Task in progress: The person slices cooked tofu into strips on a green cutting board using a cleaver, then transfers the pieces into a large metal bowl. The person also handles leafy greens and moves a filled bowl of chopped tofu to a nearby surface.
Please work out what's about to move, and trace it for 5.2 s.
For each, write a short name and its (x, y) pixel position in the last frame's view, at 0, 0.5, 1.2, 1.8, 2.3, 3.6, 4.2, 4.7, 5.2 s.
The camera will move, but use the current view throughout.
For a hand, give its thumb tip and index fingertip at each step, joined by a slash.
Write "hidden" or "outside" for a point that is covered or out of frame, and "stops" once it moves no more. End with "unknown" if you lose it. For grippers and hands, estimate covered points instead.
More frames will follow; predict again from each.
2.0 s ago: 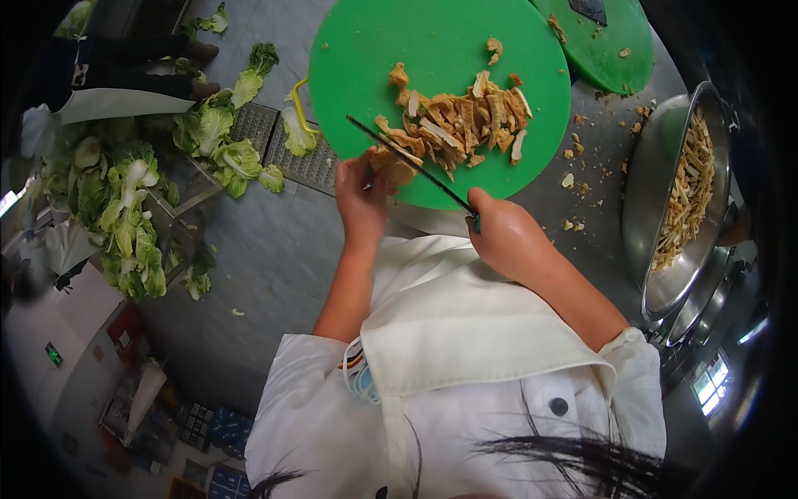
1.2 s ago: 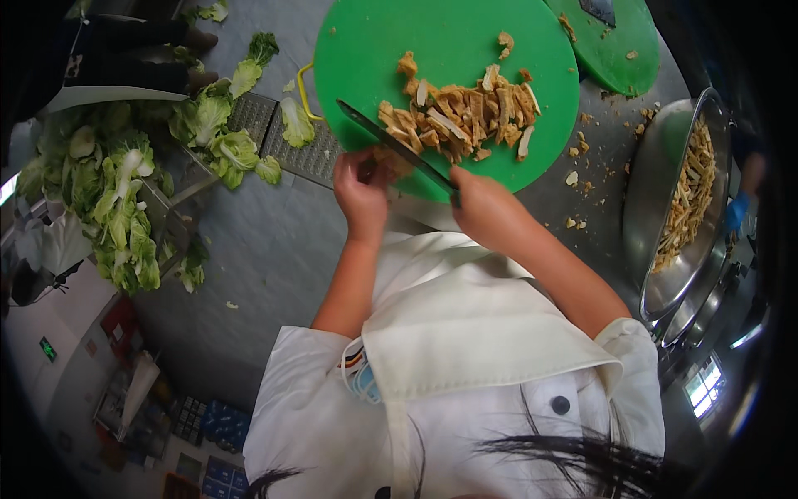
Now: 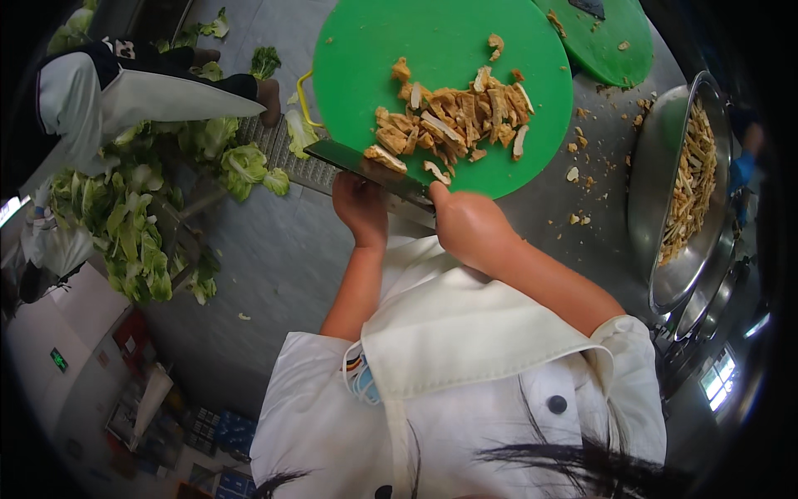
cleaver with wooden handle and teal band: (378, 173) (411, 120) (556, 216) (567, 285) (565, 255) (568, 258) (573, 263) (571, 245) (564, 183)
chunk of browned tofu: (386, 168) (386, 162) (432, 67) hidden hidden hidden hidden hidden hidden
left hand: (372, 173)/(369, 171) (378, 153)/(369, 150) (459, 101)/(458, 92) (629, 122)/(638, 106) (607, 139)/(605, 135) (721, 219)/(711, 215) (562, 216)/(569, 213) (573, 198)/(590, 191) (442, 161)/(439, 136)
right hand: (448, 212)/(445, 203) (462, 181)/(458, 162) (549, 264)/(554, 260) (546, 315)/(554, 313) (556, 294)/(562, 298) (555, 296)/(559, 290) (560, 299)/(562, 296) (562, 284)/(567, 281) (560, 239)/(563, 241)

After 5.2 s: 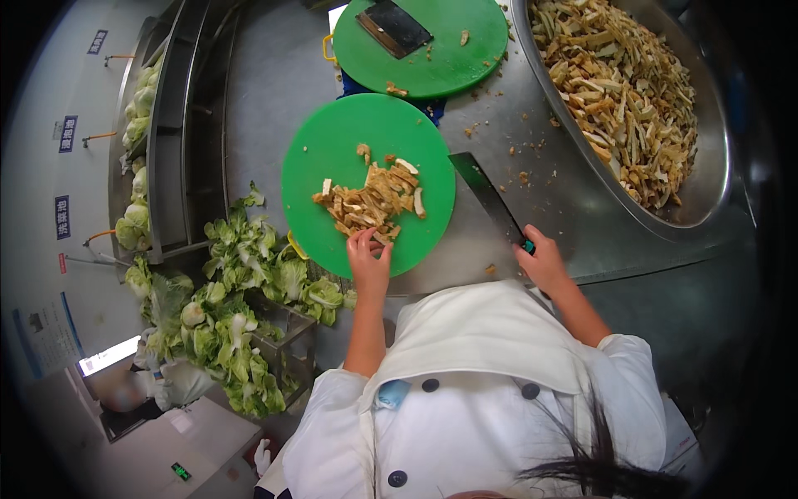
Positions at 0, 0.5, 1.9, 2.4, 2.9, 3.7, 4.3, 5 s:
cleaver with wooden handle and teal band: (489, 200) (480, 217) (410, 180) (405, 159) (532, 120) (682, 173) (456, 188) (400, 199)
bunch of sliced tofu strips: (388, 191) (388, 191) (388, 183) (392, 160) (524, 104) hidden hidden hidden
bunch of sliced tofu strips: (357, 213) (357, 213) (357, 213) (357, 213) (357, 213) (357, 213) (357, 213) (368, 196)
left hand: (390, 244)/(376, 230) (410, 94)/(410, 87) (386, 156)/(380, 142) (377, 130)/(376, 122) (500, 47)/(497, 40) (376, 241)/(340, 222) (398, 229)/(351, 194) (395, 191)/(370, 162)
right hand: (517, 247)/(524, 246) (487, 269)/(492, 264) (412, 218)/(417, 214) (406, 197)/(409, 195) (524, 157)/(528, 163) (649, 230)/(658, 220) (475, 234)/(481, 225) (409, 239)/(416, 231)

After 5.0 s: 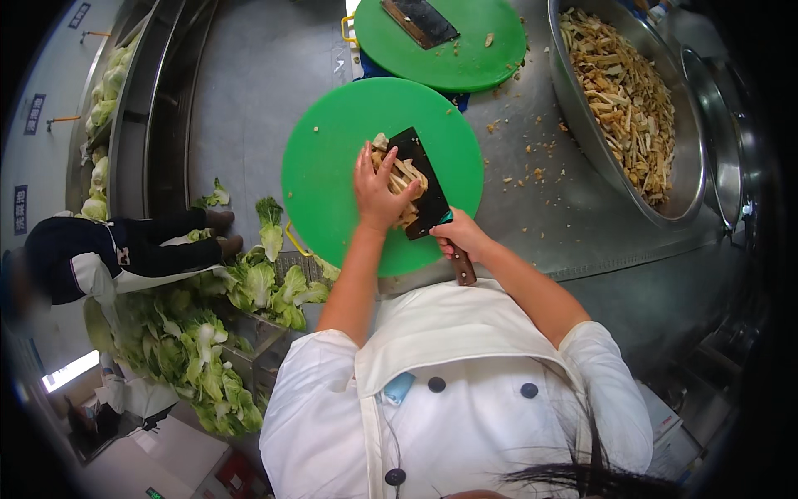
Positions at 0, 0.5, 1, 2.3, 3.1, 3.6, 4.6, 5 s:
cleaver with wooden handle and teal band: (423, 190) (443, 181) (692, 150) (704, 208) (663, 199) (530, 161) (398, 171) (398, 171)
bunch of sliced tofu strips: (400, 182) (432, 172) (703, 133) hidden hidden hidden hidden hidden
left hand: (417, 181)/(394, 148) (438, 164)/(408, 131) (694, 131)/(683, 82) (499, 268)/(496, 266) (609, 153)/(623, 145) (493, 281)/(488, 272) (391, 262)/(378, 255) (408, 262)/(407, 256)
right hand: (432, 232)/(438, 224) (446, 227)/(452, 218) (681, 181)/(682, 189) (673, 245)/(674, 245) (636, 241)/(640, 231) (524, 223)/(528, 216) (500, 236)/(502, 236) (475, 268)/(475, 262)

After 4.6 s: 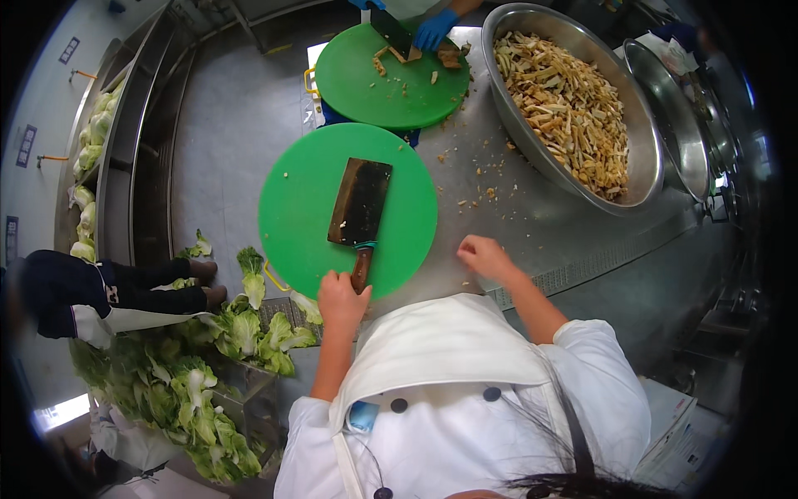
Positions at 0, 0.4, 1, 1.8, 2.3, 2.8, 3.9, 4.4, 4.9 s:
left hand: (363, 289)/(350, 283) (377, 287)/(375, 281) (384, 286)/(383, 281) (382, 276)/(382, 271) (383, 279)/(382, 274) (376, 272)/(373, 266) (361, 272)/(352, 268) stops
right hand: (461, 254)/(464, 254) (440, 285)/(441, 281) (499, 167)/(508, 150) (490, 196)/(490, 180) (498, 203)/(499, 196) (457, 253)/(457, 249) (417, 297)/(428, 294) stops

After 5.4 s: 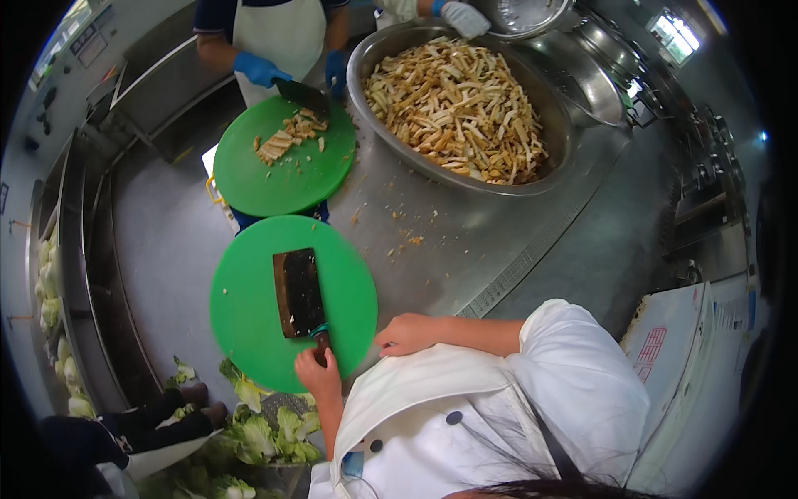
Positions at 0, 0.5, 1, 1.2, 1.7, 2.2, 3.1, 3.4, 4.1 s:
round green cutting board: (293, 303) (293, 303) (293, 303) (293, 303) (304, 301) (345, 289) (362, 285) stops
left hand: (327, 352)/(315, 352) (334, 347)/(320, 348) (344, 351)/(325, 349) (255, 366)/(233, 372) (248, 367)/(253, 362) (360, 377)/(338, 371) (405, 377)/(390, 372) (412, 370)/(398, 366) (417, 377)/(402, 375)
right hand: (383, 356)/(389, 350) (392, 352)/(402, 345) (391, 342)/(400, 336) (386, 326)/(379, 314) (387, 330)/(374, 299) (424, 272)/(417, 249) (456, 383)/(449, 377) (644, 453)/(627, 450) unknown

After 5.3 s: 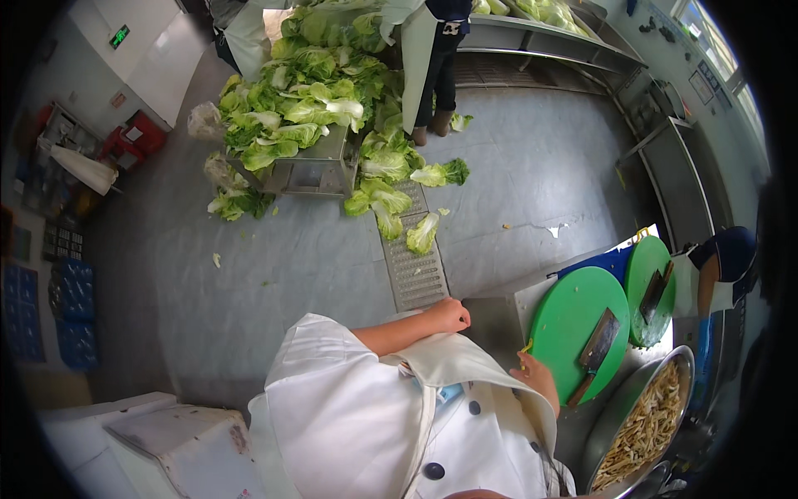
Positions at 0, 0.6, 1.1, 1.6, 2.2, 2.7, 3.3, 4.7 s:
left hand: (463, 327)/(466, 326) (465, 328)/(467, 327) (460, 327)/(462, 324) (467, 325)/(468, 322) (503, 382)/(504, 381) (547, 423)/(555, 414) (635, 352)/(634, 357) (650, 344)/(644, 343)
right hand: (513, 374)/(522, 355) (505, 392)/(512, 379) (489, 380)/(498, 372) (477, 374)/(484, 367) (478, 421)/(486, 415) (477, 478)/(477, 476) outside outside/(579, 495)

